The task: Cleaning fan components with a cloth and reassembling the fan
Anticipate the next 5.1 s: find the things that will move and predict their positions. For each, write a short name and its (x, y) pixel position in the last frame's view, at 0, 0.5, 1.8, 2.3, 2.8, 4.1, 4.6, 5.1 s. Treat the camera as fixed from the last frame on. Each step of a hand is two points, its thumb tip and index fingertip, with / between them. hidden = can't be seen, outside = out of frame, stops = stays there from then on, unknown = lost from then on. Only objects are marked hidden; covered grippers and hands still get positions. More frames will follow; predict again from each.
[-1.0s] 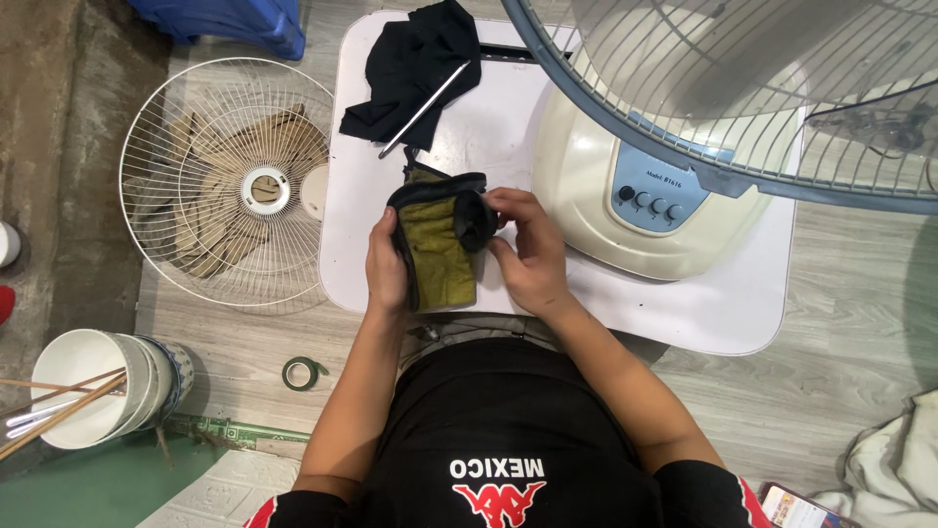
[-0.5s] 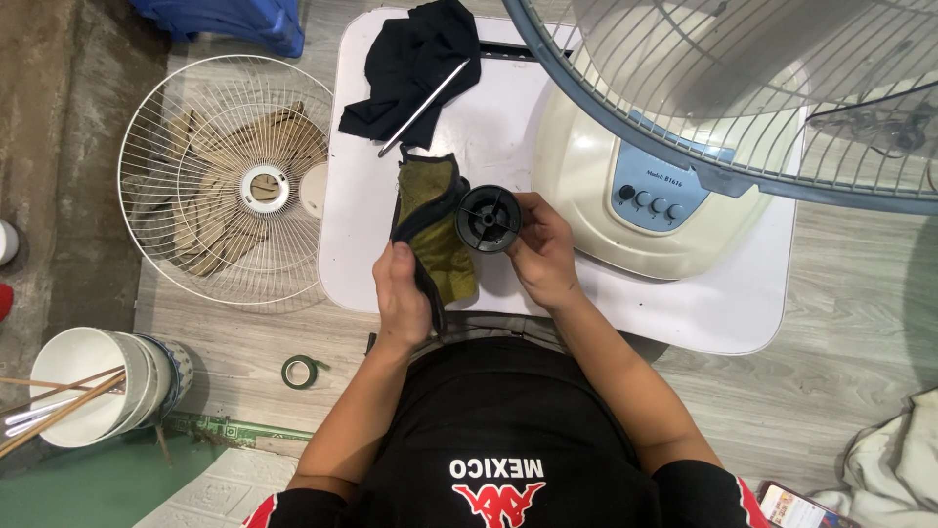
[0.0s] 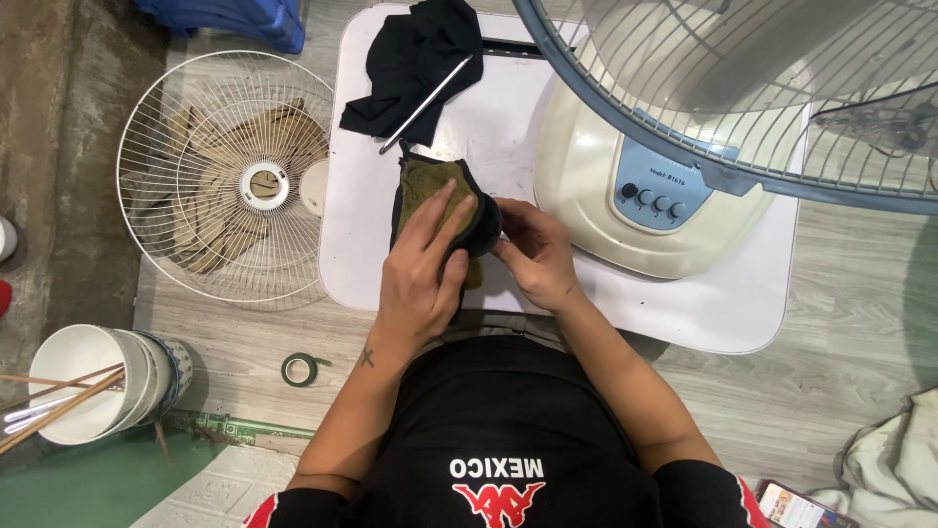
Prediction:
round black plastic fan nut: (484, 224) (474, 229) (480, 221) (471, 233) (476, 225) (497, 208) (501, 205) (506, 207)
left hand: (463, 249)/(473, 195) (398, 226)/(440, 200) (442, 238)/(461, 218) (412, 213)/(443, 209) (422, 228)/(444, 214) (475, 247)/(480, 220) (483, 248)/(486, 223) (455, 233)/(441, 185)
right hand: (487, 242)/(488, 206) (489, 240)/(482, 209) (497, 229)/(482, 205) (467, 250)/(476, 212) (474, 239)/(484, 208) (505, 225)/(516, 187) (501, 226)/(514, 189) (507, 228)/(524, 190)

